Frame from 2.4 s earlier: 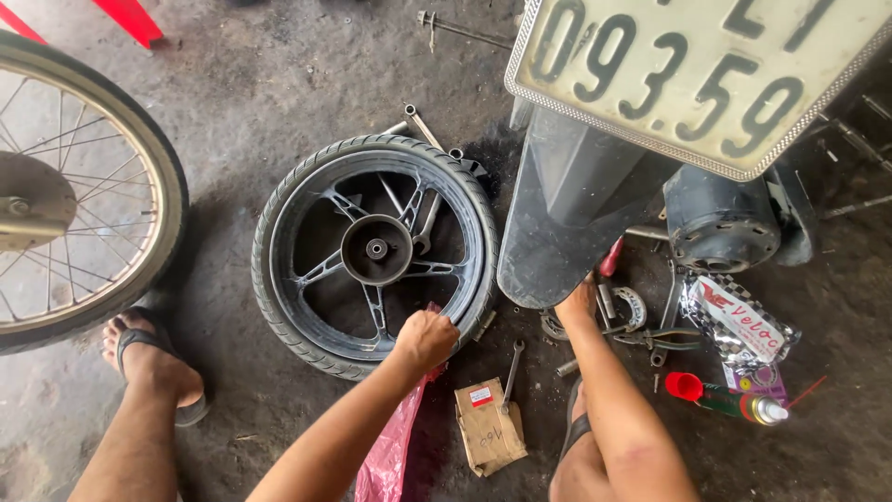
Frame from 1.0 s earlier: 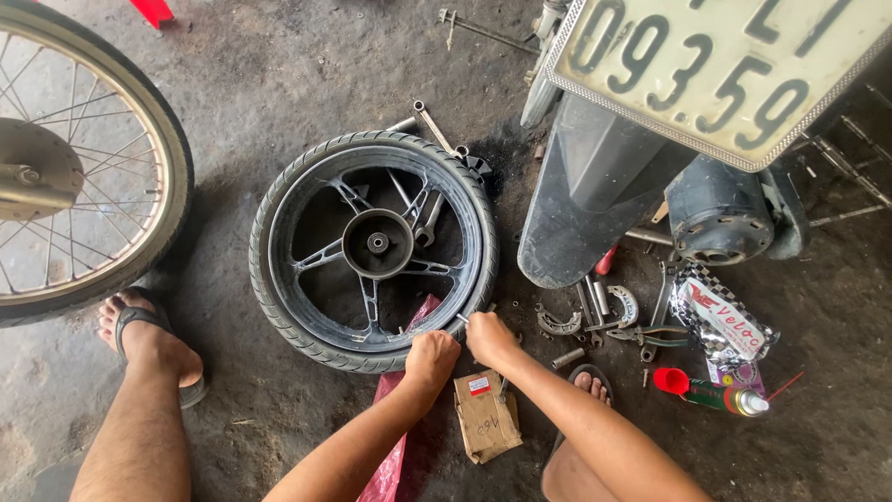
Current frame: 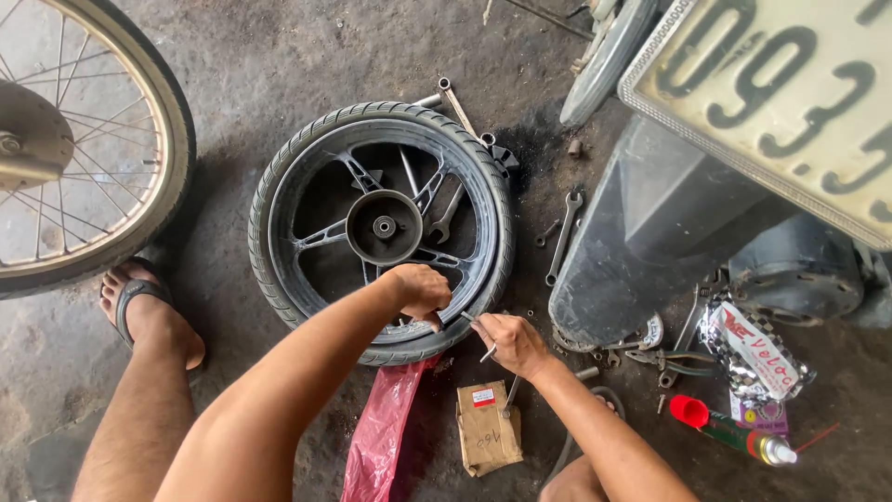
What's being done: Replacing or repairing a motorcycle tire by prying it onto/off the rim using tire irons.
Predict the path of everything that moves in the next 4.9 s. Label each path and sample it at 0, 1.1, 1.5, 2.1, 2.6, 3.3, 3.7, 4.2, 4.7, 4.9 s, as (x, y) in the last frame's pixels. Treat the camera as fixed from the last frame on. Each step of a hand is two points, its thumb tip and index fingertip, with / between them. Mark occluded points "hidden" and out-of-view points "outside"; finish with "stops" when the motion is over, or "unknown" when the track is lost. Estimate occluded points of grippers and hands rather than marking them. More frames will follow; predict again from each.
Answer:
hooked steel tire iron: (428, 314) (425, 319) (432, 305) (417, 313) (424, 321) (432, 331) (430, 329) (464, 338) (482, 360) (490, 369)
hooked steel tire iron: (479, 332) (468, 333) (450, 285) (435, 272) (430, 268) (423, 263) (422, 263) (420, 265) (421, 268) (426, 271)
left hand: (432, 328)/(428, 307) (441, 303)/(454, 257) (442, 290)/(439, 270) (418, 273)/(420, 249) (429, 302)/(437, 277) (442, 355)/(439, 339) (429, 357)/(431, 344) (499, 391)/(504, 384) (471, 373)/(479, 355) (452, 251)/(449, 234)
right hand: (474, 326)/(480, 324) (456, 304)/(457, 308) (445, 253)/(447, 264) (435, 256)/(441, 260) (429, 253)/(436, 252) (434, 252)/(438, 250) (434, 252)/(437, 252) (436, 254)/(437, 254) (436, 256)/(437, 256) (422, 262)/(425, 252)

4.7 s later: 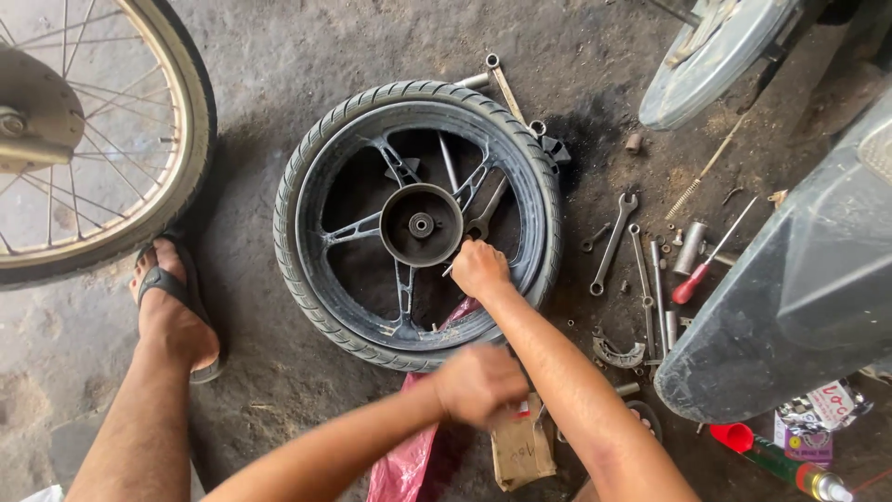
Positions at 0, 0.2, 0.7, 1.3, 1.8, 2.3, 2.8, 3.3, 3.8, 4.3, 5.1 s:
motorcycle wheel with gray alloy rim and tire: (420, 224) (420, 224) (420, 224) (417, 221) (402, 265) (401, 263) (404, 261) (405, 255) (405, 257) (402, 259) (413, 264)
hooked steel tire iron: (525, 382) (534, 394) (559, 426) (572, 409) (532, 386) (518, 388) (515, 387) (509, 375) (511, 387) (504, 391) (468, 324)
hooked steel tire iron: (452, 268) (457, 272) (470, 285) (489, 302) (452, 363) (450, 366) (451, 363) (450, 359) (449, 361) (447, 361) (458, 367)
left hand: (513, 397)/(523, 379) (499, 266)/(496, 246) (503, 257)/(504, 235) (507, 270)/(480, 279) (483, 332)/(458, 327) (482, 341)/(453, 337) (482, 337)/(455, 334) (480, 338)/(455, 334) (478, 342)/(452, 333) (477, 339)/(452, 332) (474, 336)/(460, 333)
right hand: (468, 256)/(468, 255) (452, 261)/(454, 250) (460, 291)/(460, 267) (561, 392)/(587, 404) (536, 381)/(533, 384) (522, 389)/(520, 384) (510, 378)/(511, 391) (505, 362)/(509, 385) (496, 383)/(505, 379) (494, 361)/(486, 359) (476, 297)/(483, 295)

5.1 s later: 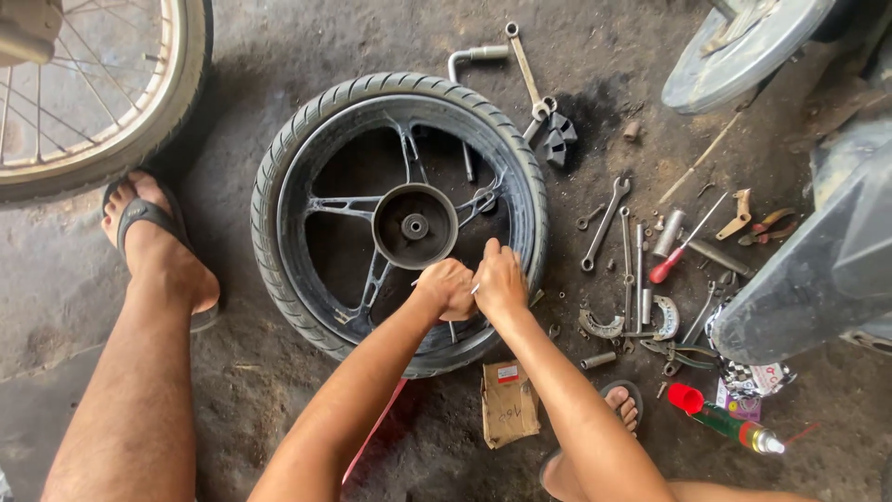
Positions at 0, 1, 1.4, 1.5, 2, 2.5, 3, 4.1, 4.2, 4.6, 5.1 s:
motorcycle wheel with gray alloy rim and tire: (411, 226) (410, 226) (407, 224) (408, 222) (406, 230) (407, 227) (410, 222) (407, 216) (405, 217) (392, 206) (397, 198)
hooked steel tire iron: (479, 283) (501, 255) (510, 243) (520, 293) (516, 340) (507, 343) (514, 335) (492, 316) (487, 318) (469, 288) (457, 265)
hooked steel tire iron: (452, 328) (450, 325) (448, 324) (449, 323) (436, 333) (437, 333) (438, 329) (432, 324) (431, 326) (423, 313) (426, 304)
left hand: (469, 299)/(454, 296) (481, 305)/(456, 297) (480, 301)/(455, 294) (479, 302)/(454, 294) (473, 313)/(444, 304) (476, 304)/(446, 301) (475, 307)/(449, 301) (471, 303)/(445, 297) (470, 302)/(444, 298) (457, 292)/(436, 288) (448, 282)/(436, 280)
right hand: (478, 261)/(485, 259) (540, 247)/(563, 226) (520, 254)/(523, 260) (531, 297)/(531, 294) (538, 354)/(528, 332) (523, 357)/(514, 331) (522, 347)/(515, 328) (486, 300)/(483, 300) (480, 297)/(479, 298) (464, 274)/(470, 281) (449, 258)/(456, 263)

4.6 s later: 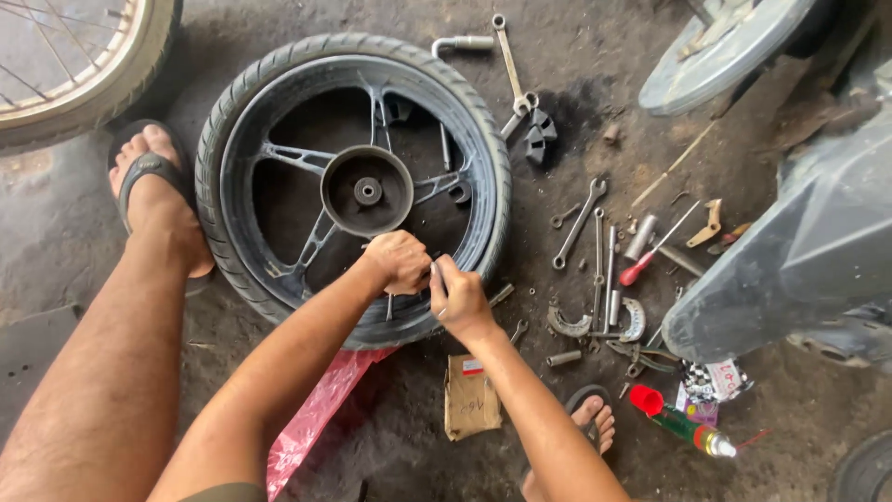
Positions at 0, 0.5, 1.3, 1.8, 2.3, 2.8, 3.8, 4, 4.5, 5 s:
hooked steel tire iron: (439, 280) (427, 256) hidden hidden (488, 299) (456, 332) (453, 312) (449, 317) (448, 319) (445, 331)
hooked steel tire iron: (390, 304) (394, 295) (395, 295) (397, 295) (362, 310) (352, 309) (350, 303) (349, 309) (351, 305) hidden
left hand: (427, 284)/(406, 279) (418, 273)/(405, 270) (429, 276)/(406, 267) (436, 276)/(408, 270) (412, 296)/(385, 285) stops
right hand: (434, 266)/(440, 272) (420, 248)/(427, 254) (428, 197)/(430, 195) (445, 168)/(445, 139) (503, 308)/(497, 298) (451, 376)/(467, 322) (446, 305)/(449, 325) (436, 313)/(441, 330) (440, 312)/(446, 328) (446, 335)/(453, 325)

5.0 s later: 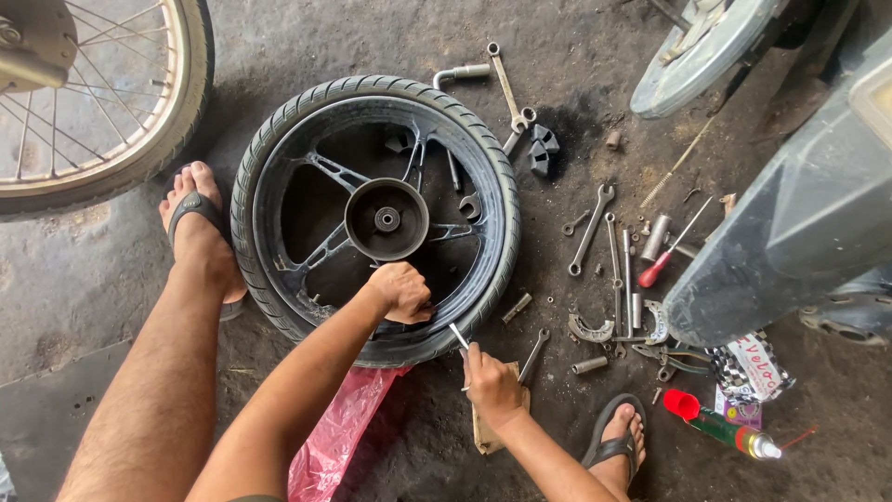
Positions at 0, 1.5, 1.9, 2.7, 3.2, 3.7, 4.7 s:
motorcycle wheel with gray alloy rim and tire: (383, 220) (378, 205) (366, 197) (381, 203) (380, 204) (388, 206) (402, 250)
hooked steel tire iron: (466, 349) (460, 292) (457, 294) (458, 294) (473, 320) (484, 315) (527, 314)
hooked steel tire iron: hidden (378, 310) hidden hidden hidden hidden (441, 347)
left hand: (428, 316)/(405, 306) (450, 287)/(417, 284) (447, 280)/(414, 279) (447, 288)/(421, 288) (451, 286)/(416, 284) (457, 288)/(422, 289) (490, 302)/(462, 309)
right hand: (467, 353)/(473, 343) (443, 257)/(449, 272) (441, 264)/(446, 278) (446, 268)/(453, 282) (460, 353)/(470, 306) (490, 306)/(500, 319) (530, 310)/(535, 324)

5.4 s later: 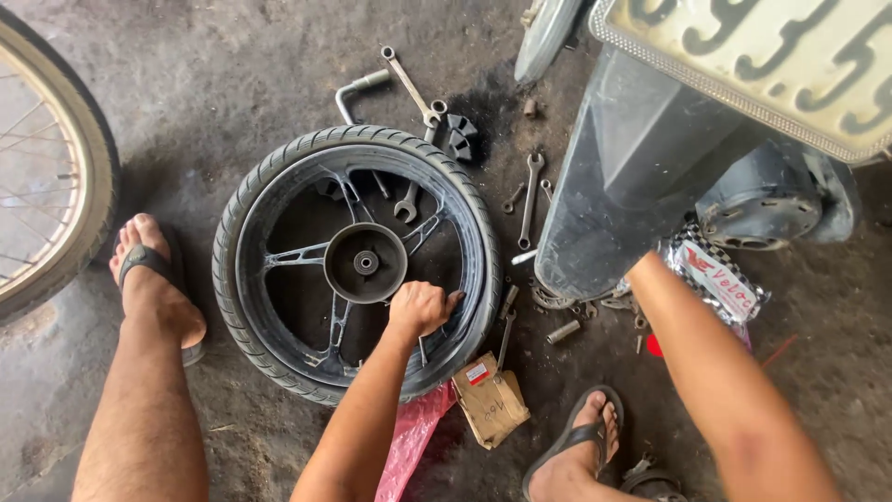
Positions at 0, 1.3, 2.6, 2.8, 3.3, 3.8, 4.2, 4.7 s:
hooked steel tire iron: (527, 257) (491, 312) (493, 310) (498, 315) (493, 317) (493, 321) (506, 333) (496, 331)
right hand: (506, 301)/(510, 314) (490, 311)/(503, 322) (494, 307)/(507, 312) (492, 316)/(503, 318) (490, 311)/(504, 317) (483, 316)/(495, 328) (501, 320)/(502, 334) (485, 317)/(481, 324)

